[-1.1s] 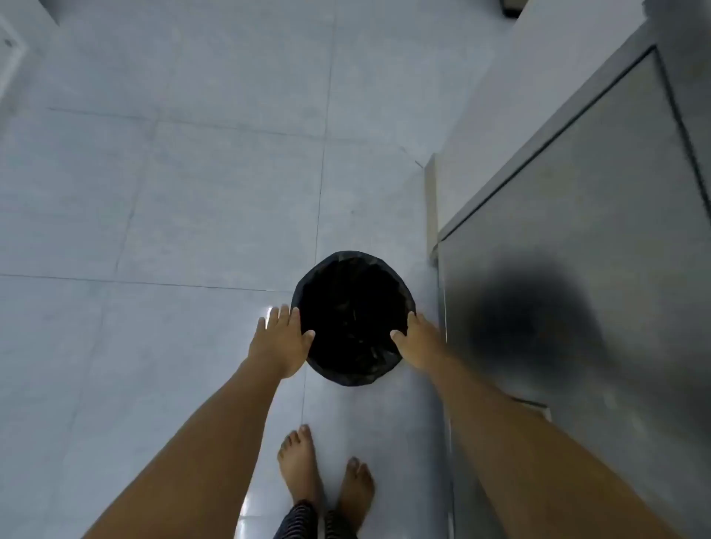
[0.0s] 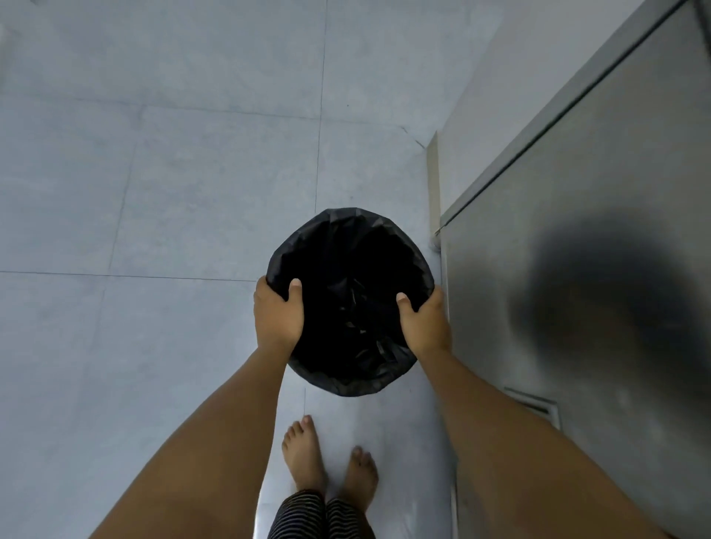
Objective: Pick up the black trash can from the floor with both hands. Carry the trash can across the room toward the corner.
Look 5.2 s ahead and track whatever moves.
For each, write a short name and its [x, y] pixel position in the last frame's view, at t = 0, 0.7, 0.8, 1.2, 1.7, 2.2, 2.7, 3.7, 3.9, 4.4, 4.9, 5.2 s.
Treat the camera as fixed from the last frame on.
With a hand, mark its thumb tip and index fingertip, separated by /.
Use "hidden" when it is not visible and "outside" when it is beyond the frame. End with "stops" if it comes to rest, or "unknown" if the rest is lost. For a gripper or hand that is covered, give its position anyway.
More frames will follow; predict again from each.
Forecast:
black trash can with black liner: [350, 301] [303, 268] [280, 240] [282, 71] outside outside outside outside outside outside outside outside
left hand: [295, 278]/[281, 279] [148, 185]/[130, 212] [103, 150]/[94, 189] outside/[71, 15] outside outside outside outside outside outside outside outside
right hand: [402, 292]/[430, 285] [437, 205]/[479, 216] [431, 172]/[479, 188] [456, 3]/[502, 66] outside outside outside outside outside outside outside outside

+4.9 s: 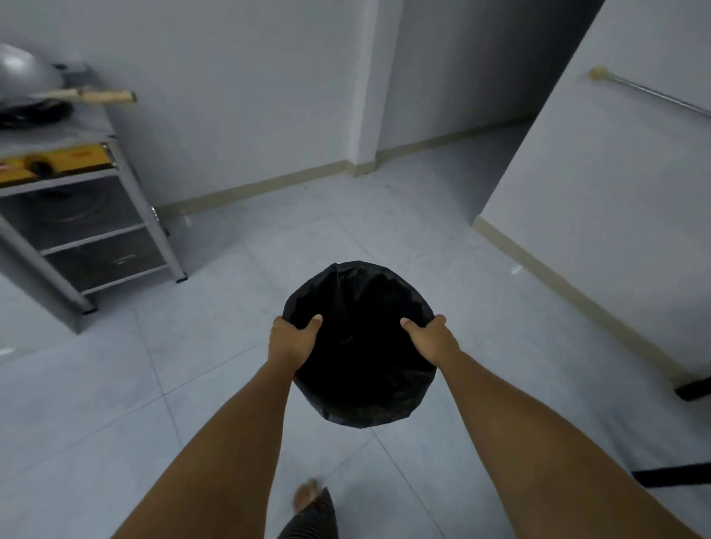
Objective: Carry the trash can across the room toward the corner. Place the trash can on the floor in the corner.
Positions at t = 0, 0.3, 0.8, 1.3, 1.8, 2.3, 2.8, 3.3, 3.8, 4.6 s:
black trash can with black liner: [359, 343] [325, 304] [287, 248] [269, 197] [240, 173] [218, 179] [220, 215] [222, 223] [221, 220] [208, 198]
left hand: [319, 314]/[289, 322] [285, 283]/[258, 298] [249, 233]/[226, 252] [236, 184]/[216, 204] [213, 163]/[196, 181] [192, 170]/[184, 187] [197, 210]/[188, 223] [199, 221]/[190, 231] [203, 222]/[189, 225] [192, 202]/[176, 202]
right hand: [402, 317]/[431, 322] [358, 272]/[383, 275] [312, 214]/[334, 219] [287, 170]/[305, 175] [255, 151]/[272, 157] [233, 164]/[247, 168] [232, 202]/[244, 202] [236, 213]/[245, 211] [238, 217]/[246, 208] [225, 193]/[231, 185]

